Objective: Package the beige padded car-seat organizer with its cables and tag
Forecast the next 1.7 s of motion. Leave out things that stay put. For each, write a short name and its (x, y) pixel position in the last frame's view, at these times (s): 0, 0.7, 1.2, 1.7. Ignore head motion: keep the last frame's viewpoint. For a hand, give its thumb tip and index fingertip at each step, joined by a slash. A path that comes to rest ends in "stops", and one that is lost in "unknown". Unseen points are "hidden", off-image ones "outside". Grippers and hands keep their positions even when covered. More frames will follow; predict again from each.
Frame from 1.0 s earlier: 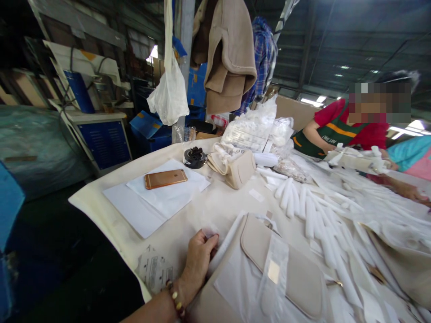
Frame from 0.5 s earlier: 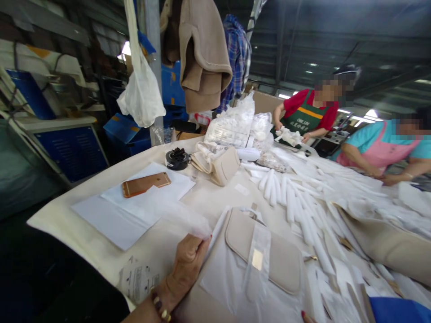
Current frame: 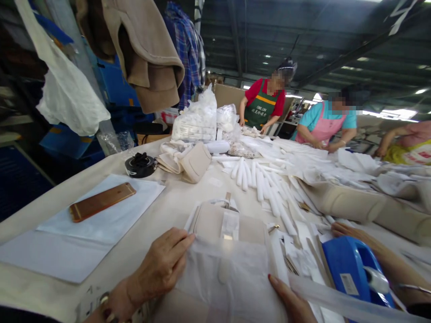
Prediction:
long translucent white paper strip: (317, 294) (356, 308) outside hidden
left hand: (183, 248)/(198, 240) (199, 261)/(201, 267) (217, 252)/(214, 264) unknown

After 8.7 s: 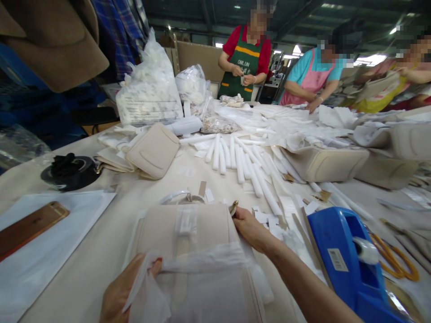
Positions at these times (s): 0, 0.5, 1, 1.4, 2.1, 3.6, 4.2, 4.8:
beige padded bag with gold clasp: (185, 274) (184, 284) (183, 296) (181, 306) (176, 307) (188, 302) (177, 321) (176, 295)
long translucent white paper strip: hidden hidden (187, 259) (188, 267) (182, 277) (196, 274) (190, 276) (176, 266)
right hand: (223, 224)/(214, 219) (251, 223)/(246, 209) (256, 257)/(242, 236) (253, 270)/(254, 238) outside outside outside (188, 277)/(184, 279)

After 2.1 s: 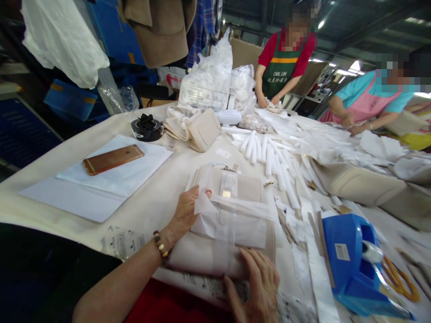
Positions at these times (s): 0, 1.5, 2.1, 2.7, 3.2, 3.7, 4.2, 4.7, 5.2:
beige padded bag with gold clasp: (226, 223) (229, 227) (228, 228) (227, 216) (232, 215) (230, 218) (220, 215) (218, 211) (218, 211)
long translucent white paper strip: (232, 207) (236, 213) (234, 211) (225, 203) (230, 209) (226, 210) (215, 206) (204, 199) (205, 194)
left hand: (211, 194)/(209, 200) (213, 196)/(210, 201) (214, 195)/(209, 201) (219, 209)/(217, 200) (213, 201)/(211, 207) (212, 203)/(209, 201) (208, 196)/(205, 195) (203, 191)/(202, 192) (208, 196)/(205, 196)
right hand: (231, 278)/(241, 256) (214, 278)/(210, 276) (246, 268)/(243, 250) (233, 211)/(228, 213) (257, 223)/(259, 208) (257, 219)/(252, 203) (227, 206)/(220, 195) (214, 203)/(210, 194) (214, 203)/(211, 197)

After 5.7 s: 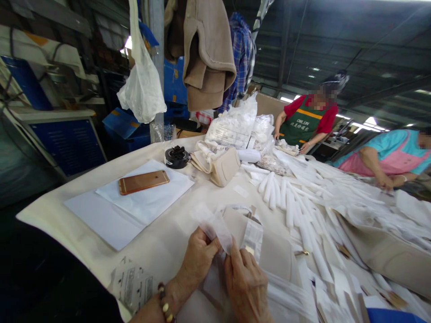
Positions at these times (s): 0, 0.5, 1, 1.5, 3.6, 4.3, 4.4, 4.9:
long translucent white paper strip: (224, 235) (218, 232) (233, 253) (224, 245) (194, 242) (188, 235) stops
left hand: (225, 237)/(218, 232) (227, 237)/(224, 235) (215, 230)/(214, 229) (225, 245)/(220, 235) (189, 237)/(194, 248) (202, 235)/(199, 247) (200, 234)/(199, 248) (188, 226)/(190, 234)
right hand: (231, 254)/(229, 241) (229, 256)/(225, 241) (249, 268)/(255, 271) (236, 259)/(241, 261) (204, 244)/(207, 255) (201, 252)/(193, 251) (199, 251)/(192, 251) (196, 253)/(195, 259)

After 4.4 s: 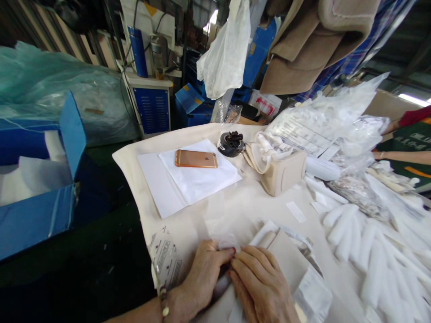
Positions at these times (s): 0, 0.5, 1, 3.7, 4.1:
long translucent white paper strip: (227, 241) (228, 242) (224, 243) (262, 301) (257, 294)
left hand: (241, 247)/(233, 261) (229, 228)/(227, 237) (221, 221)/(219, 227) outside/(266, 294) outside/(286, 320)

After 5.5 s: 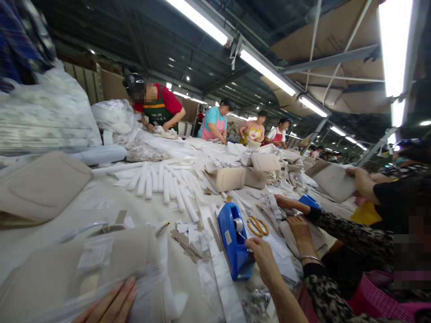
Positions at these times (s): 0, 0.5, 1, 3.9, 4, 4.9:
right hand: (246, 236)/(246, 249) (255, 269)/(253, 279) (169, 292)/(178, 301) unknown

